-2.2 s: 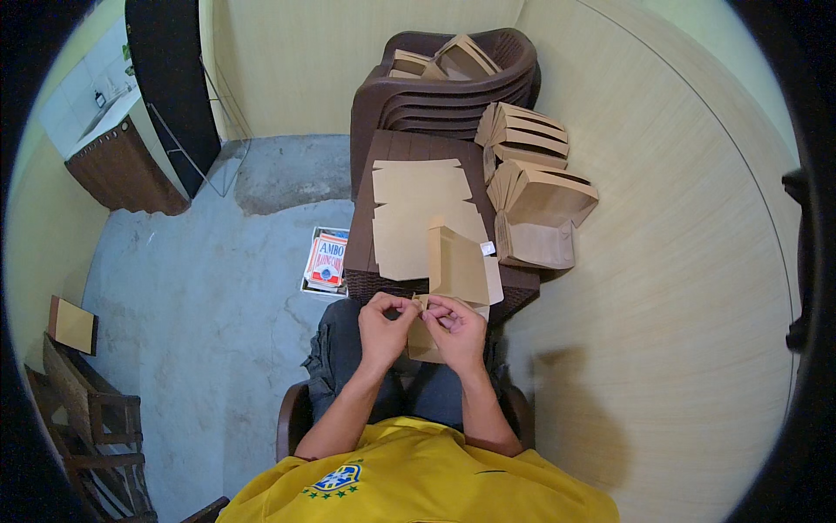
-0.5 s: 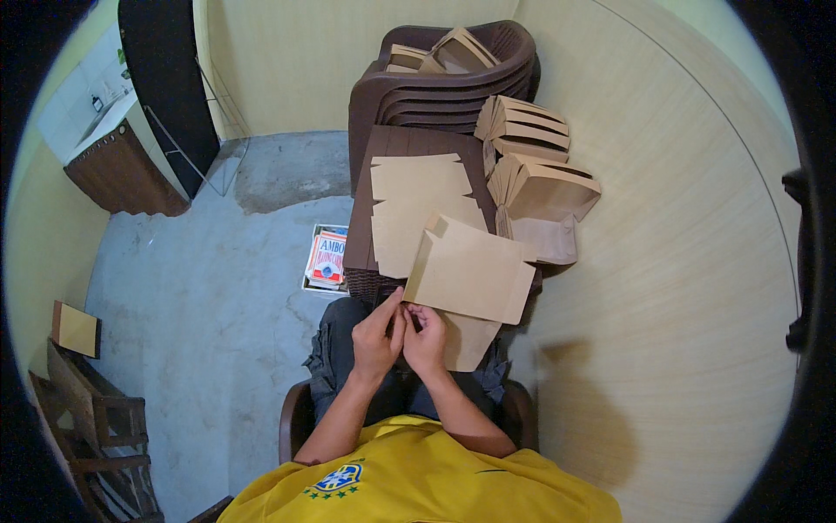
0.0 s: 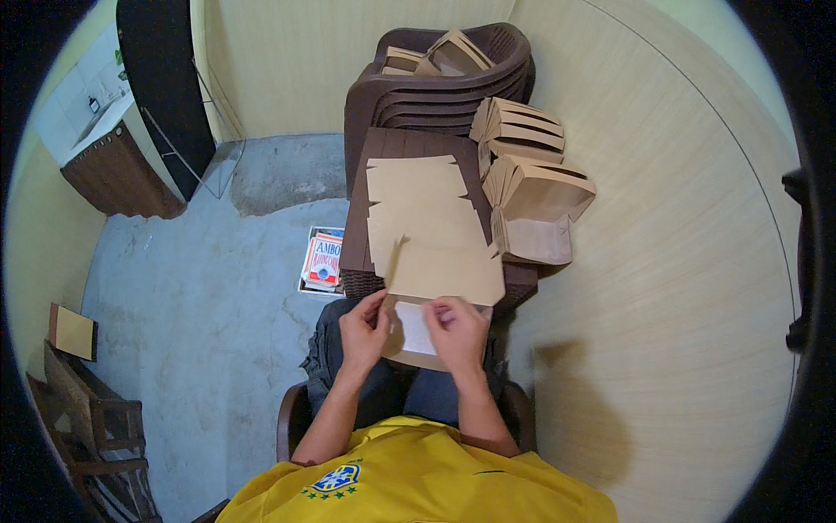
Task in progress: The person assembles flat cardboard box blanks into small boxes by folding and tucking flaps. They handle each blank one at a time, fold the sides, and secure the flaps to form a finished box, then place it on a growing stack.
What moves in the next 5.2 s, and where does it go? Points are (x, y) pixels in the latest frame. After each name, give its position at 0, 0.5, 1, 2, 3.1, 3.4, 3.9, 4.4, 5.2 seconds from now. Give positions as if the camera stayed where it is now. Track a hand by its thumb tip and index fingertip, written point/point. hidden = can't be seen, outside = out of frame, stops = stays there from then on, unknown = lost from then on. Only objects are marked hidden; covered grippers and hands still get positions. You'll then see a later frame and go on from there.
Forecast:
brown cardboard clamshell box: (441, 288) (439, 303) (425, 322) (413, 334) (418, 373) (415, 358) (408, 368) (391, 345) (412, 338)
left hand: (385, 307)/(384, 290) (362, 308)/(351, 277) (440, 288)/(440, 264) (375, 298)/(371, 271) (369, 319)/(380, 313) (373, 320)/(372, 317) (404, 337)/(384, 326) (363, 311)/(349, 304) (362, 295)/(357, 281)
right hand: (431, 305)/(440, 309) (497, 279)/(504, 261) (451, 307)/(454, 286) (468, 306)/(471, 281) (465, 318)/(460, 309) (466, 320)/(464, 317) (421, 345)/(421, 329) (446, 332)/(444, 325) (447, 316)/(444, 297)

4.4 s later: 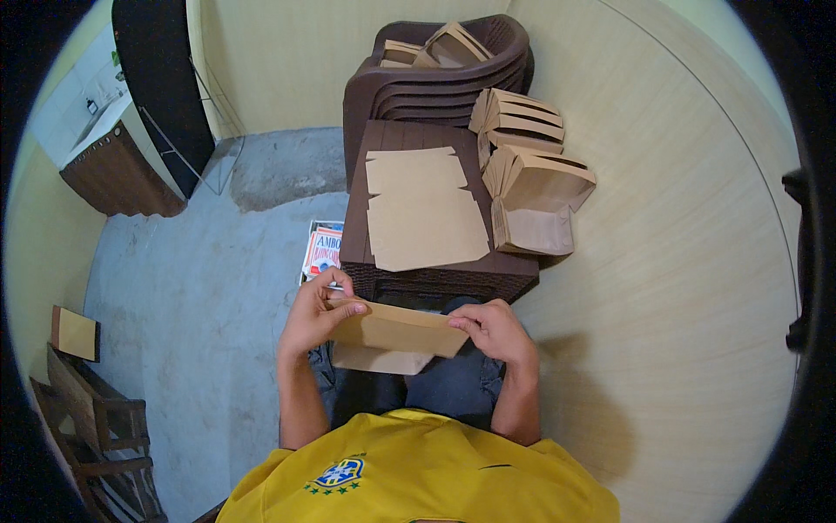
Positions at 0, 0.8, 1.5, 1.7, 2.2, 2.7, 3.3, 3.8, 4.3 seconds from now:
brown cardboard clamshell box: (392, 337) (413, 330) (424, 339) (424, 336) (398, 281) (392, 284) (389, 278) (399, 295) (393, 298)
left hand: (363, 304)/(349, 297) (363, 288)/(357, 274) (421, 290)/(420, 266) (427, 293)/(424, 269) (428, 298)/(427, 275) (434, 303)/(426, 269) (431, 308)/(431, 272) (425, 291)/(426, 285) (428, 303)/(426, 295)
right hand: (447, 324)/(445, 317) (448, 308)/(444, 289) (442, 297)/(447, 288) (442, 295)/(446, 290) (437, 297)/(442, 291) (448, 295)/(445, 292) (438, 302)/(450, 284) (441, 300)/(443, 297) (442, 299)/(443, 299)

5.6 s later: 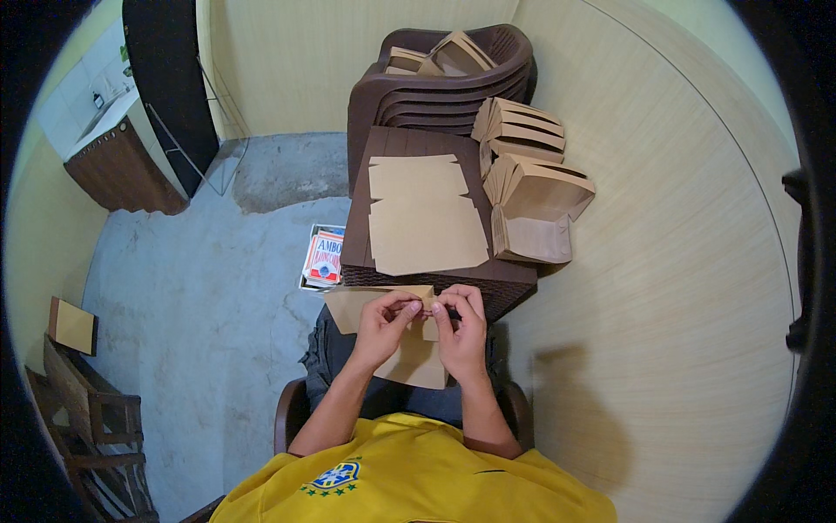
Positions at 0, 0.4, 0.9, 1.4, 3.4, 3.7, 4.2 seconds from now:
brown cardboard clamshell box: (410, 343) (423, 348) (413, 338) (395, 332) (409, 288) stops
left hand: (420, 306)/(419, 302) (420, 300)/(423, 306) (425, 301)/(428, 301) (425, 307)/(431, 309) (428, 332)/(409, 334) (429, 320)/(415, 321) (429, 315)/(419, 309)
right hand: (437, 303)/(439, 300) (432, 307)/(434, 299) (438, 304)/(436, 294) (435, 310)/(435, 300) (418, 332)/(429, 297) (420, 325)/(431, 298) (420, 322)/(429, 299)

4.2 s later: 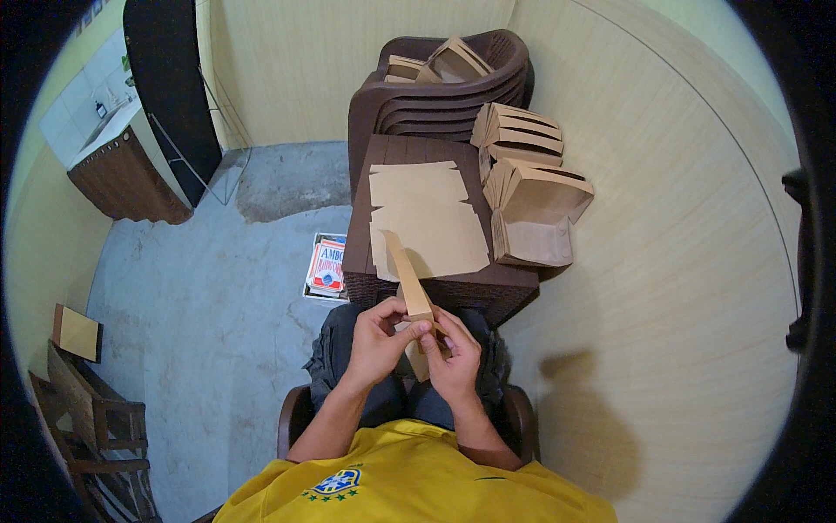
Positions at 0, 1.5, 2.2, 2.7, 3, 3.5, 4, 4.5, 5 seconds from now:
brown cardboard clamshell box: (413, 301) (390, 284) (389, 299) (381, 308) (385, 297) (410, 254) (388, 253) (400, 251) (386, 259)
left hand: (430, 324)/(420, 319) (448, 315)/(431, 267) (446, 335)/(439, 309) (434, 341)/(427, 317) (436, 333)/(428, 311) (414, 318)/(414, 309) (415, 319)/(416, 306) (416, 320)/(416, 317) (422, 326)/(423, 323)
right hand: (421, 332)/(430, 309) (438, 328)/(462, 313) (460, 317)/(454, 318) (451, 324)/(450, 324) (444, 324)/(447, 321) (433, 317)/(430, 320) (427, 321)/(428, 323) (434, 321)/(434, 322) (433, 321)/(440, 323)

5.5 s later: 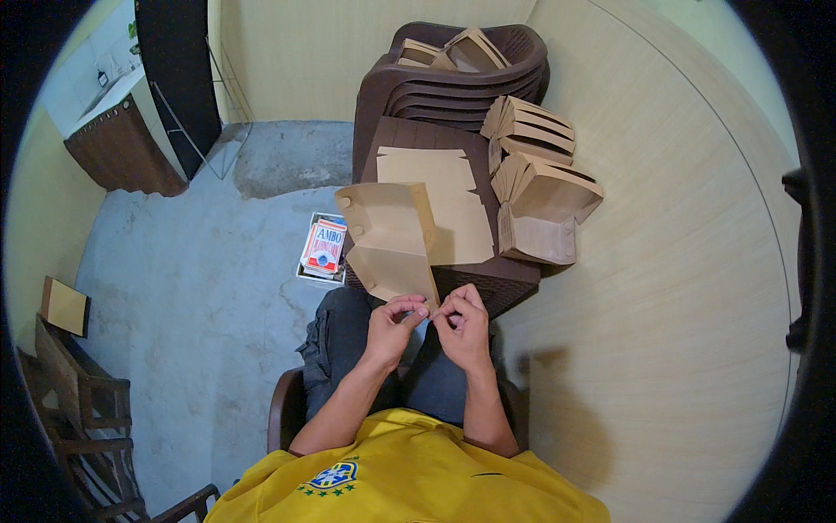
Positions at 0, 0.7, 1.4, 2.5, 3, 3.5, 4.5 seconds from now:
brown cardboard clamshell box: (389, 246) (397, 241) (390, 246) (477, 238) (570, 210) (553, 209) (546, 216)
left hand: (426, 313)/(425, 308) (424, 303)/(422, 293) (428, 300)/(431, 294) (414, 300)/(426, 294) (547, 186)/(586, 171) (522, 187)/(553, 174) (413, 272)/(398, 227)
right hand: (437, 313)/(442, 315) (437, 308)/(442, 307) (429, 310)/(434, 302) (469, 324)/(488, 304) (510, 255)/(523, 246) (496, 246)/(506, 248) (443, 275)/(453, 243)

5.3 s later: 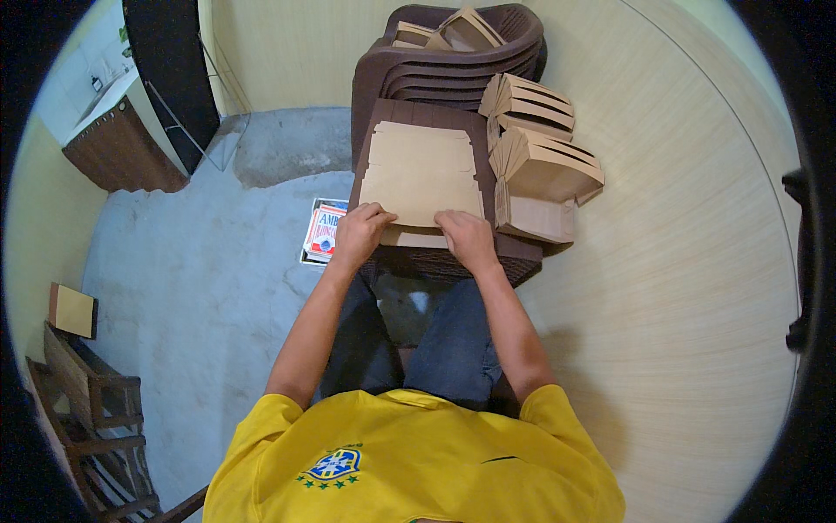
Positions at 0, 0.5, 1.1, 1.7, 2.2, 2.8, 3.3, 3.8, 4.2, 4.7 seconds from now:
left hand: (384, 224)/(393, 217) (389, 213)/(397, 205) (389, 222)/(391, 216) (387, 232)/(397, 219) (397, 239)/(394, 230) (387, 242)/(394, 236) (399, 243)/(397, 231) (397, 238)/(400, 226) (393, 234)/(397, 227) (387, 215)/(403, 204)
right hand: (444, 226)/(439, 219) (446, 223)/(434, 213) (439, 229)/(439, 216) (446, 228)/(443, 219) (435, 247)/(446, 230) (449, 231)/(446, 224) (438, 239)/(436, 219) (436, 247)/(444, 236) (440, 233)/(442, 224) (443, 223)/(442, 211)

